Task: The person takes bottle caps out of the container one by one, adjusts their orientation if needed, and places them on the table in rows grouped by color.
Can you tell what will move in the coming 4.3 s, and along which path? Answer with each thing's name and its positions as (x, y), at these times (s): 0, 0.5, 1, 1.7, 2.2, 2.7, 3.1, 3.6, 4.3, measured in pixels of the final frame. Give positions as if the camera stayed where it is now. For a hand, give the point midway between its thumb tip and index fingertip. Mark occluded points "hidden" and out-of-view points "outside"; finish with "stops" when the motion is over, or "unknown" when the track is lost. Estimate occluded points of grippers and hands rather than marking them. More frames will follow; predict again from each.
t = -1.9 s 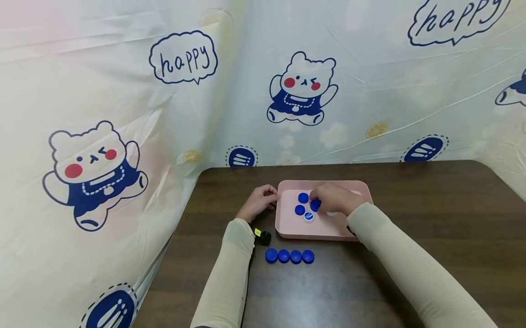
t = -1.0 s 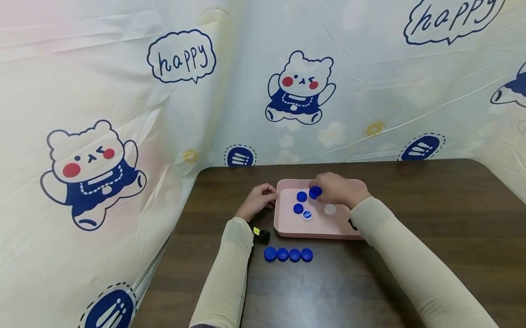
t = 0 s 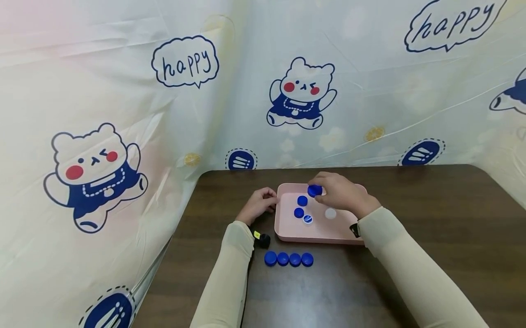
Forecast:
large blue bottle cap: (315, 190) (315, 195) (314, 199) (317, 207) (316, 212) (314, 220) (314, 227) (315, 234) (318, 245)
right hand: (303, 194) (305, 197) (305, 202) (307, 209) (306, 216) (306, 224) (305, 231) (307, 238) (309, 247)

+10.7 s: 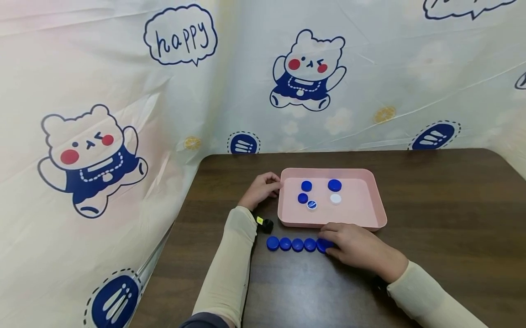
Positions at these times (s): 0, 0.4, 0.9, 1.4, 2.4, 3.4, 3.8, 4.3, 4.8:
right hand: (314, 246) (312, 236) (312, 224) (320, 207) (323, 188) stops

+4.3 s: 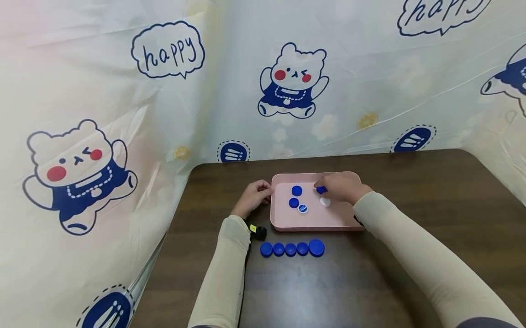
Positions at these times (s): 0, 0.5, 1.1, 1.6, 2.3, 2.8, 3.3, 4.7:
large blue bottle cap: (321, 190) (321, 189) (321, 190) (324, 189) (325, 185) (325, 188) (325, 187) (329, 197)
right hand: (311, 193) (312, 192) (312, 194) (314, 191) (314, 188) (312, 191) (314, 188) (318, 201)

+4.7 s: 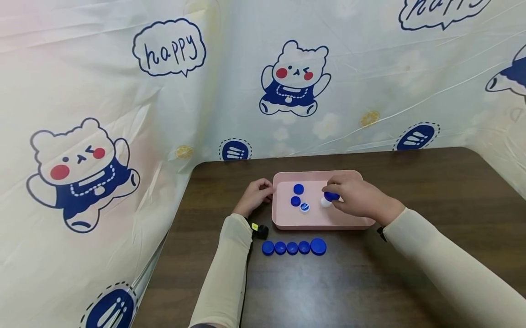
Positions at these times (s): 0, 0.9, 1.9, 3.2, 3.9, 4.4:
large blue bottle cap: (331, 195) (338, 205) (338, 220) (334, 238) stops
right hand: (320, 199) (328, 209) (327, 225) (324, 241) (325, 244) (324, 245)

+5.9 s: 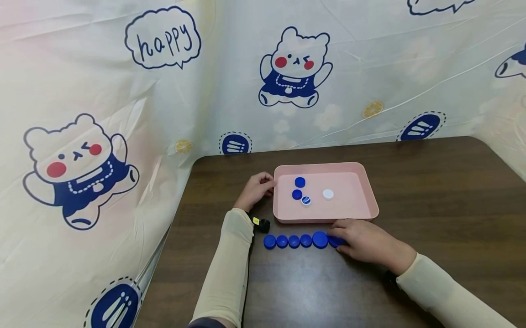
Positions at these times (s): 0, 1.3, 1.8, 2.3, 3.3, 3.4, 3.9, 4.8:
right hand: (325, 243) (325, 243) (325, 242) (330, 242) (323, 234) (322, 233) (318, 225) (307, 212)

